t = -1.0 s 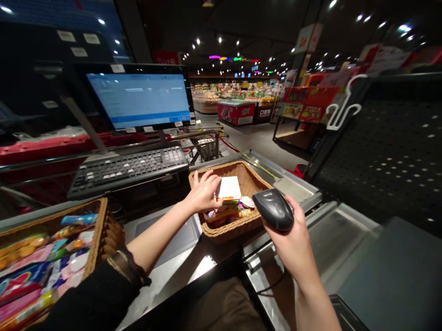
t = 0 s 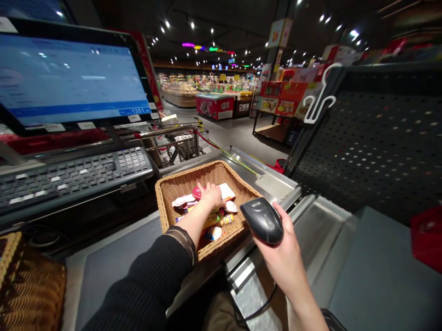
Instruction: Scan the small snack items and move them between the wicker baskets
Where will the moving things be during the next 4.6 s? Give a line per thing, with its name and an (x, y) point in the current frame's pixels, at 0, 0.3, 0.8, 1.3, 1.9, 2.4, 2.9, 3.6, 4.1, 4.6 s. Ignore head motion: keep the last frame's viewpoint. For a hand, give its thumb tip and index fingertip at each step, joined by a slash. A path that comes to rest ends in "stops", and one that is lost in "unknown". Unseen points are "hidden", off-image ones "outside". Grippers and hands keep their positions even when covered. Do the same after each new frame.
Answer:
black barcode scanner: (262, 221) (269, 224) (163, 247) (84, 285) (91, 281) (69, 302) outside (65, 325) (241, 221) (281, 220)
light blue snack tube: outside outside outside outside outside outside outside (22, 284) (188, 210) (231, 212)
left hand: (226, 204)/(220, 191) (227, 204)/(222, 191) (115, 276)/(118, 244) unknown
right hand: (254, 228)/(268, 205) (258, 230)/(275, 207) (153, 270)/(166, 224) (82, 310)/(84, 281) (92, 302)/(88, 280) (70, 324)/(68, 297) outside/(35, 324) outside/(66, 302) (232, 235)/(237, 216) (270, 228)/(292, 201)

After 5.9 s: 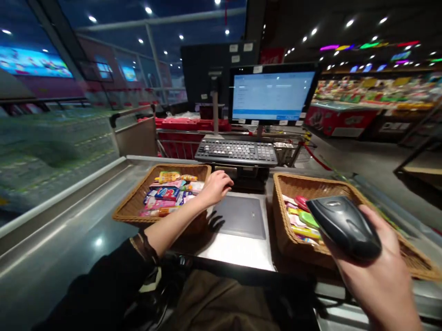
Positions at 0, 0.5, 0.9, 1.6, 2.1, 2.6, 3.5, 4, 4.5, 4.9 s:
black barcode scanner: (344, 227) (281, 213) (276, 212) (257, 206) (245, 215) (244, 215) (361, 226) (426, 261) (419, 256) (413, 247)
yellow snack pack: (168, 177) (168, 177) (170, 178) (239, 180) (242, 185) (243, 184) (264, 185) (313, 193) (316, 199) (314, 200)
left hand: (229, 188)/(233, 186) (165, 183)/(167, 174) (164, 186)/(167, 177) (231, 188)/(236, 174) (234, 192)/(239, 178) (233, 192)/(238, 178) (255, 192)/(261, 179) (312, 196)/(308, 189) (311, 198)/(312, 196) (310, 198)/(312, 195)
right hand: (326, 233)/(359, 206) (272, 221)/(284, 200) (268, 223)/(276, 203) (259, 217)/(258, 200) (255, 228)/(249, 210) (255, 230)/(248, 211) (350, 237)/(358, 224) (404, 261)/(423, 251) (405, 256)/(413, 247) (396, 247)/(401, 239)

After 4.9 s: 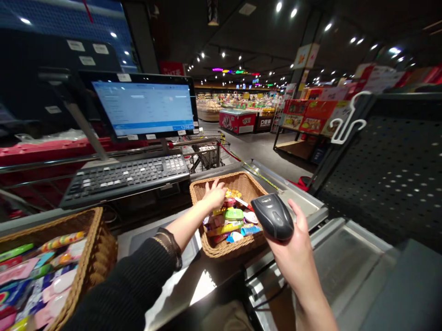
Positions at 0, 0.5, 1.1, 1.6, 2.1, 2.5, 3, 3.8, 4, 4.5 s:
black barcode scanner: (273, 217) (216, 234) (168, 247) (167, 246) (187, 231) (180, 245) (178, 249) (211, 221) (260, 207) (313, 214)
long pink snack packet: (17, 271) (17, 271) (17, 271) outside (130, 225) (160, 226) (158, 223) (174, 213) (209, 202) (240, 202)
left hand: (224, 199)/(226, 194) (86, 248)/(95, 235) outside outside (108, 242)/(110, 227) (149, 234)/(152, 222) (146, 232)/(148, 220) (163, 221)/(166, 209) (196, 210)/(197, 200) (235, 208)/(230, 201)
right hand: (265, 224)/(268, 213) (208, 249)/(216, 221) (166, 264)/(166, 242) (170, 260)/(166, 242) (184, 252)/(182, 232) (192, 258)/(182, 237) (191, 261)/(181, 240) (219, 242)/(213, 221) (258, 225)/(260, 205) (300, 226)/(319, 202)

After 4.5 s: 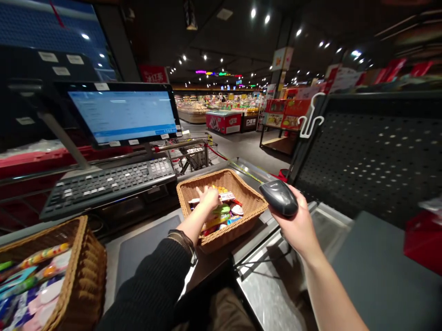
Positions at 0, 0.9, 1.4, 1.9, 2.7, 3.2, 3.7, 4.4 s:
black barcode scanner: (279, 198) (271, 197) (207, 203) (141, 239) (126, 250) (152, 261) (150, 269) (169, 247)
blue and red snack packet: (7, 308) (7, 308) (7, 308) (7, 308) (9, 281) (136, 228) (143, 230) (155, 218)
left hand: (221, 203)/(217, 197) (222, 207)/(221, 197) (149, 236)/(150, 222) outside outside (109, 247)/(116, 235) (119, 248)/(125, 235) (135, 232)/(140, 220)
right hand: (269, 208)/(284, 187) (260, 206)/(276, 183) (197, 219)/(210, 182) (136, 258)/(142, 240) (130, 266)/(126, 246) (159, 271)/(152, 251) (161, 277)/(153, 256) (178, 258)/(173, 232)

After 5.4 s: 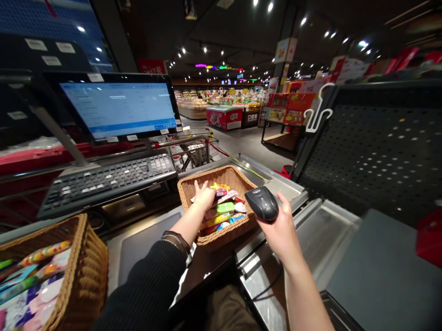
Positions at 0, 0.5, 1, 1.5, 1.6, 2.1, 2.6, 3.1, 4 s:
black barcode scanner: (262, 204) (259, 202) (185, 216) (100, 265) (93, 270) (104, 264) (98, 284) (114, 274) (207, 192)
orange snack tube: outside outside outside outside outside outside (26, 275) (71, 245) (152, 197)
left hand: (211, 197)/(215, 198) (216, 197)/(218, 193) (121, 255)/(122, 238) outside outside outside (38, 278)/(45, 261) (77, 251)/(84, 235) (147, 207)/(150, 196)
right hand: (258, 214)/(259, 204) (253, 213)/(255, 202) (180, 235)/(184, 219) (97, 285)/(107, 263) (90, 292)/(100, 270) (106, 284)/(109, 261) (121, 292)/(105, 270) (136, 284)/(122, 264) (206, 210)/(208, 191)

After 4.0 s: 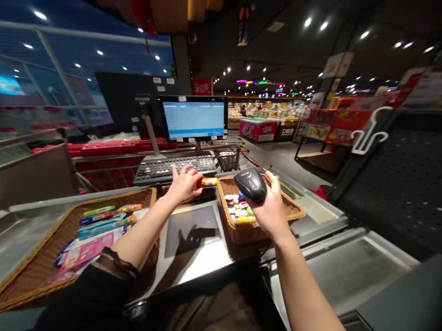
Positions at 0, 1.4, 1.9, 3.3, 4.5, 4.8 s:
black barcode scanner: (251, 185) (308, 200) (258, 182) (169, 212) (172, 215) (216, 194)
orange snack tube: (207, 182) (246, 203) (239, 206) (239, 206) (239, 206) hidden
small round snack cup: hidden hidden hidden (143, 227) (157, 197) (186, 188)
left hand: (200, 189)/(202, 182) (240, 203)/(242, 202) (208, 199)/(207, 192) (141, 233)/(137, 230) (151, 202)/(153, 195) (179, 194)/(181, 188)
right hand: (249, 198)/(251, 185) (298, 208)/(308, 200) (251, 193)/(261, 179) (173, 225)/(172, 213) (179, 226)/(175, 213) (215, 207)/(216, 196)

